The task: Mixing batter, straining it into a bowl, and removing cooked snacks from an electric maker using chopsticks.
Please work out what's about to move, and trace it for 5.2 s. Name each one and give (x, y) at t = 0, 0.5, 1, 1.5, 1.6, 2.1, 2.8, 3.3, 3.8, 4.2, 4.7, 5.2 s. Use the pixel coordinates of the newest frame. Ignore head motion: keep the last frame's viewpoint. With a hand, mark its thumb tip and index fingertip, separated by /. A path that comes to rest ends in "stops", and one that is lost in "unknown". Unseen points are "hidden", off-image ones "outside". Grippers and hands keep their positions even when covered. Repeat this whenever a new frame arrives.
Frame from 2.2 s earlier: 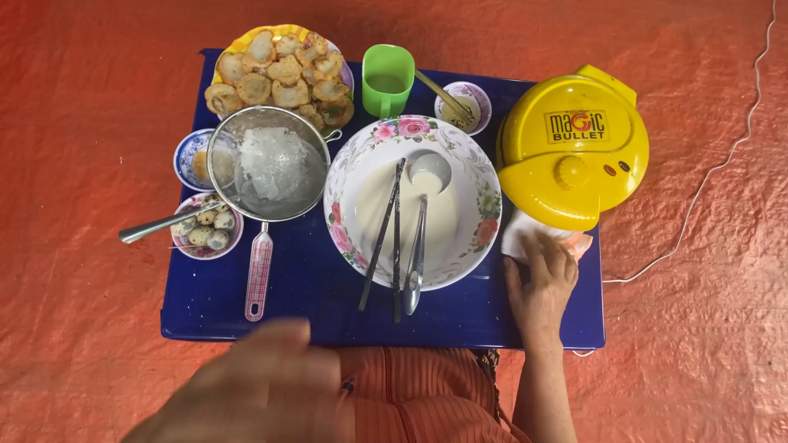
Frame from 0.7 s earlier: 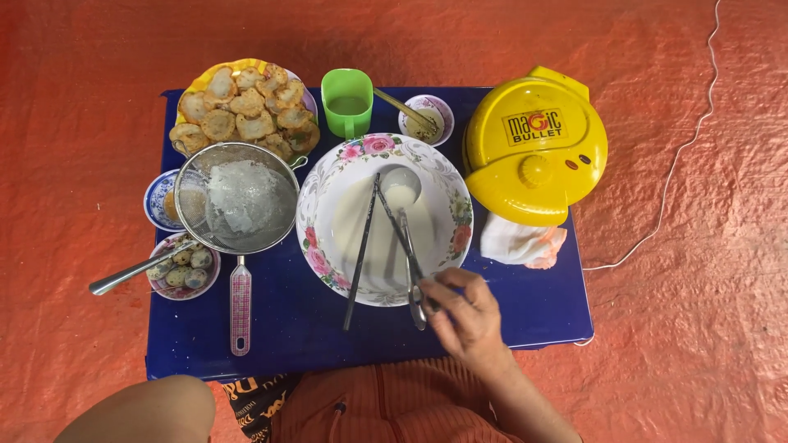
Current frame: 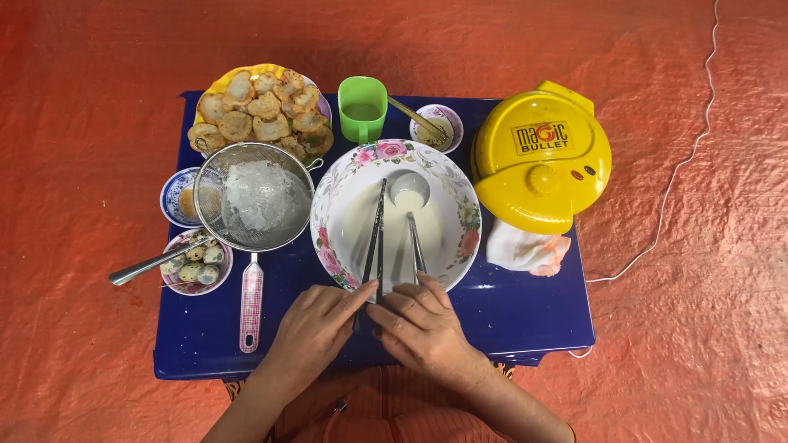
pair of black chopsticks: (373, 255) (356, 264) (322, 246) (315, 215) (301, 201) (294, 201) (293, 203) (273, 229) (294, 192) (316, 207) (279, 222) (290, 203)
small metal ladle: (415, 239) (414, 243) (434, 215) (419, 198) (444, 201) (445, 192) (465, 210) (433, 186) (429, 183) (444, 232) (424, 212) (461, 210)
left hand: (351, 311)/(373, 285) (349, 311)/(353, 294) (311, 273)/(322, 256) (298, 235)/(305, 223) (289, 213)/(287, 195) (274, 195)/(262, 157) (278, 200)/(276, 181) (248, 221)/(241, 205) (282, 196)/(281, 188) (295, 186)/(292, 158) (255, 205)/(247, 176) (276, 211)/(275, 206)
right hand: (378, 322)/(370, 307) (407, 330)/(413, 302) (454, 242)/(463, 220) (444, 229)/(431, 220) (467, 226)/(460, 223) (479, 199)/(473, 190) (493, 209)/(486, 199) (461, 194)/(456, 186) (452, 197)/(443, 191) (471, 223)/(455, 219) (454, 208)/(446, 201) (488, 218)/(481, 211)

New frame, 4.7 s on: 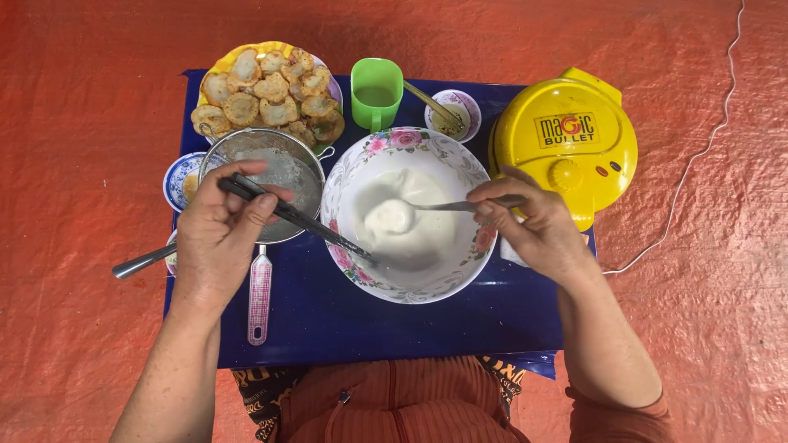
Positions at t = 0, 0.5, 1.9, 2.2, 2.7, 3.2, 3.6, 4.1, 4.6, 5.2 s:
pair of black chopsticks: (298, 219) (310, 203) (306, 249) (284, 258) (324, 210) (306, 220) (303, 224) (312, 220) (315, 232) (299, 237)
small metal ladle: (446, 208) (486, 207) (466, 193) (425, 211) (445, 184) (462, 233) (460, 192) (442, 193) (467, 242) (468, 224)
left hand: (271, 198)/(262, 167) (294, 206)/(293, 200) (282, 238)/(284, 229) (250, 247)/(248, 236) (316, 215)/(316, 208) (286, 221)/(287, 212) (277, 216)/(280, 207) (285, 224)/(286, 217) (287, 244)/(290, 236) (259, 247)/(261, 238)
right hand: (480, 205)/(471, 198) (516, 217)/(509, 210) (499, 204)/(493, 202) (454, 217)/(445, 211) (471, 205)/(462, 201) (495, 216)/(486, 207) (497, 207)/(482, 201) (483, 212)/(464, 209) (507, 234)/(498, 222) (503, 229)/(494, 220)

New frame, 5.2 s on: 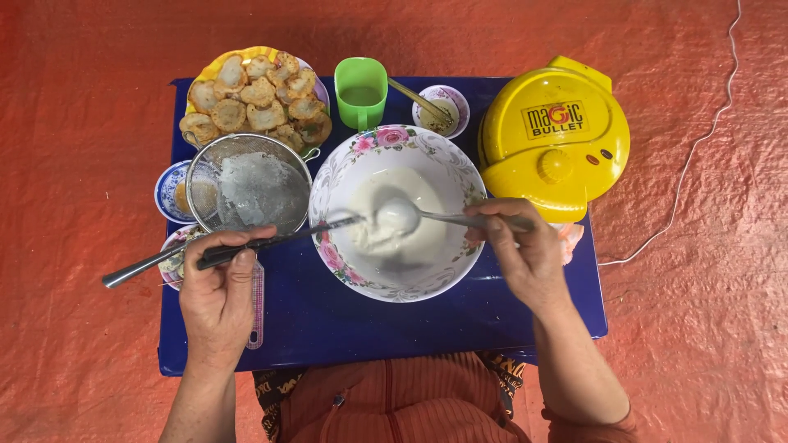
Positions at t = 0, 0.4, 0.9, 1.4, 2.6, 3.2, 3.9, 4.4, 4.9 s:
pair of black chopsticks: (282, 239) (302, 247) (311, 227) (284, 242) (302, 234) (293, 249) (282, 212) (292, 218) (256, 228)
small metal ladle: (453, 218) (439, 218) (447, 193) (457, 216) (473, 235) (437, 195) (464, 212) (460, 199) (453, 199)
left hand: (242, 250)/(244, 242) (269, 252)/(270, 244) (290, 244)/(292, 239) (246, 250)/(247, 243) (280, 250)/(283, 243) (245, 241)/(249, 232) (247, 202)/(248, 193) (258, 214)/(262, 204) (216, 230)/(216, 223)
right hand: (488, 220)/(479, 212) (470, 227)/(458, 220) (472, 219)/(457, 216) (503, 213)/(492, 207) (511, 231)/(497, 228) (474, 217)/(462, 212) (501, 212)/(487, 208) (489, 214)/(474, 208) (495, 189)/(484, 182)

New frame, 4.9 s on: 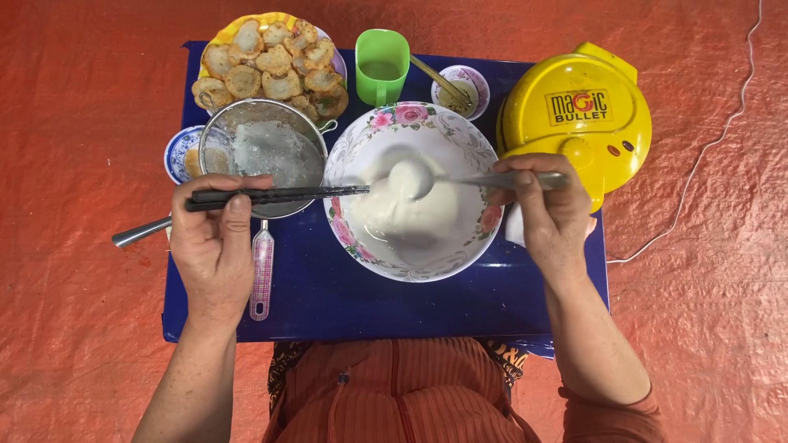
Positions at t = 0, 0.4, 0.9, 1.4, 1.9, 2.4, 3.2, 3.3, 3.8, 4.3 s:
pair of black chopsticks: (278, 194) (293, 203) (307, 180) (305, 193) (301, 185) (320, 176) (335, 174) (338, 175) (314, 216) (312, 176)
small metal ladle: (477, 180) (450, 187) (480, 172) (483, 192) (478, 177) (455, 172) (465, 222) (467, 221) (465, 172) (441, 162)
left hand: (238, 193)/(238, 185) (253, 191)/(253, 184) (278, 181)/(281, 176) (266, 185)/(268, 177) (257, 180)/(258, 172) (292, 159)/(268, 115) (309, 151)/(277, 94) (318, 158)/(312, 111) (293, 208)/(296, 195) (287, 172)/(283, 165)
right hand: (520, 172)/(510, 165) (484, 187)/(473, 182) (500, 192)/(488, 189) (531, 182)/(521, 173) (508, 191)/(498, 183) (480, 191)/(471, 184) (495, 242)/(485, 225) (496, 238)/(488, 219) (473, 198)/(482, 182) (468, 185)/(467, 182)

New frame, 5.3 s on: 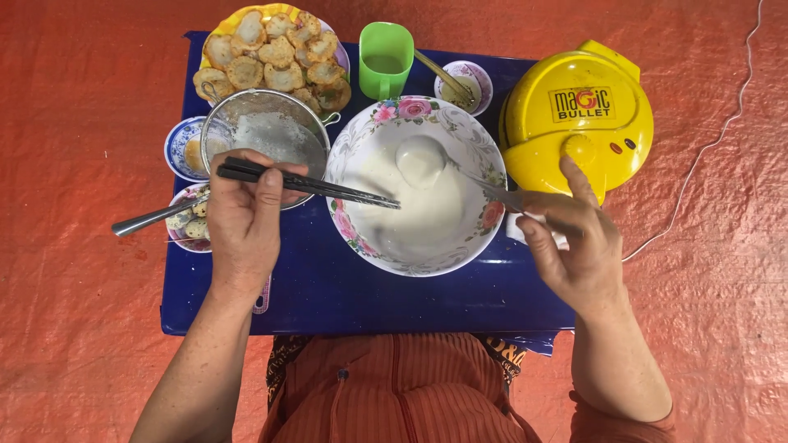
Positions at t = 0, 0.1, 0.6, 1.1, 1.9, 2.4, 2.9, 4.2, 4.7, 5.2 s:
pair of black chopsticks: (309, 186) (318, 194) (294, 170) (305, 193) (303, 196) (316, 177) (296, 205) (312, 221) (360, 216) (327, 185)
small metal ladle: (478, 186) (473, 180) (457, 187) (493, 198) (455, 189) (475, 180) (467, 197) (481, 220) (467, 179) (454, 166)
left hand: (269, 169)/(268, 164) (281, 175)/(279, 171) (257, 169)/(255, 164) (284, 192)/(284, 185) (268, 192)/(269, 188) (294, 184)/(295, 177) (265, 202)/(266, 198) (287, 217)/(289, 211) (326, 206)/(330, 202) (305, 192)/(301, 190)
right hand: (524, 218)/(535, 212) (510, 220)/(521, 217) (486, 207)/(489, 200) (526, 216)/(527, 207) (476, 208)/(480, 208) (494, 204)/(499, 203) (497, 206)/(506, 190) (518, 221)/(523, 210) (474, 214)/(483, 211) (475, 199)/(478, 197)

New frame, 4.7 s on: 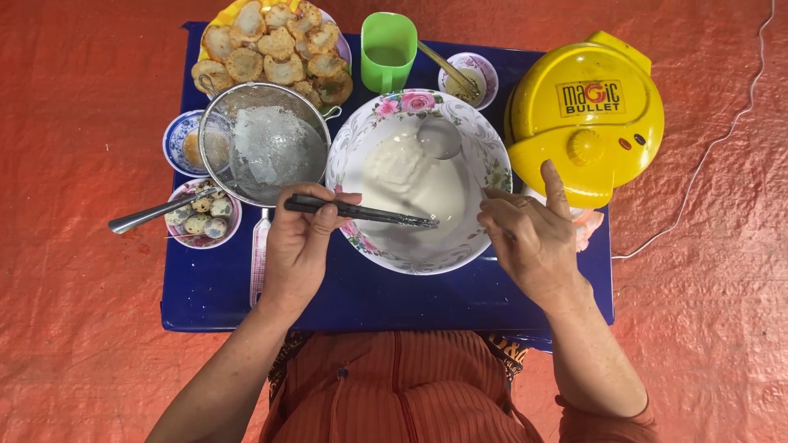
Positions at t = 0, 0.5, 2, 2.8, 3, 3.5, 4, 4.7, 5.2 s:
pair of black chopsticks: (361, 213) (327, 182) (297, 197) (309, 208) (307, 207) (322, 216) (318, 195) (291, 202) (304, 202)
small metal ladle: (472, 176) (458, 162) (492, 192) (489, 198) (494, 179) (476, 171) (448, 161) (468, 192) (470, 168)
left hand: (327, 203)/(330, 199) (305, 188)/(301, 186) (265, 184)/(265, 180) (276, 203)/(278, 197) (274, 210)/(275, 205) (291, 221)/(292, 217) (297, 207)/(300, 204) (256, 209)/(260, 203) (263, 198)/(265, 192)
right hand: (478, 212)/(487, 209) (479, 196)/(483, 195) (527, 201)/(536, 189) (523, 212)/(529, 203) (525, 206)/(547, 180) (501, 198)/(505, 191) (477, 199)/(471, 195) (508, 209)/(513, 200) (496, 200)/(500, 200)

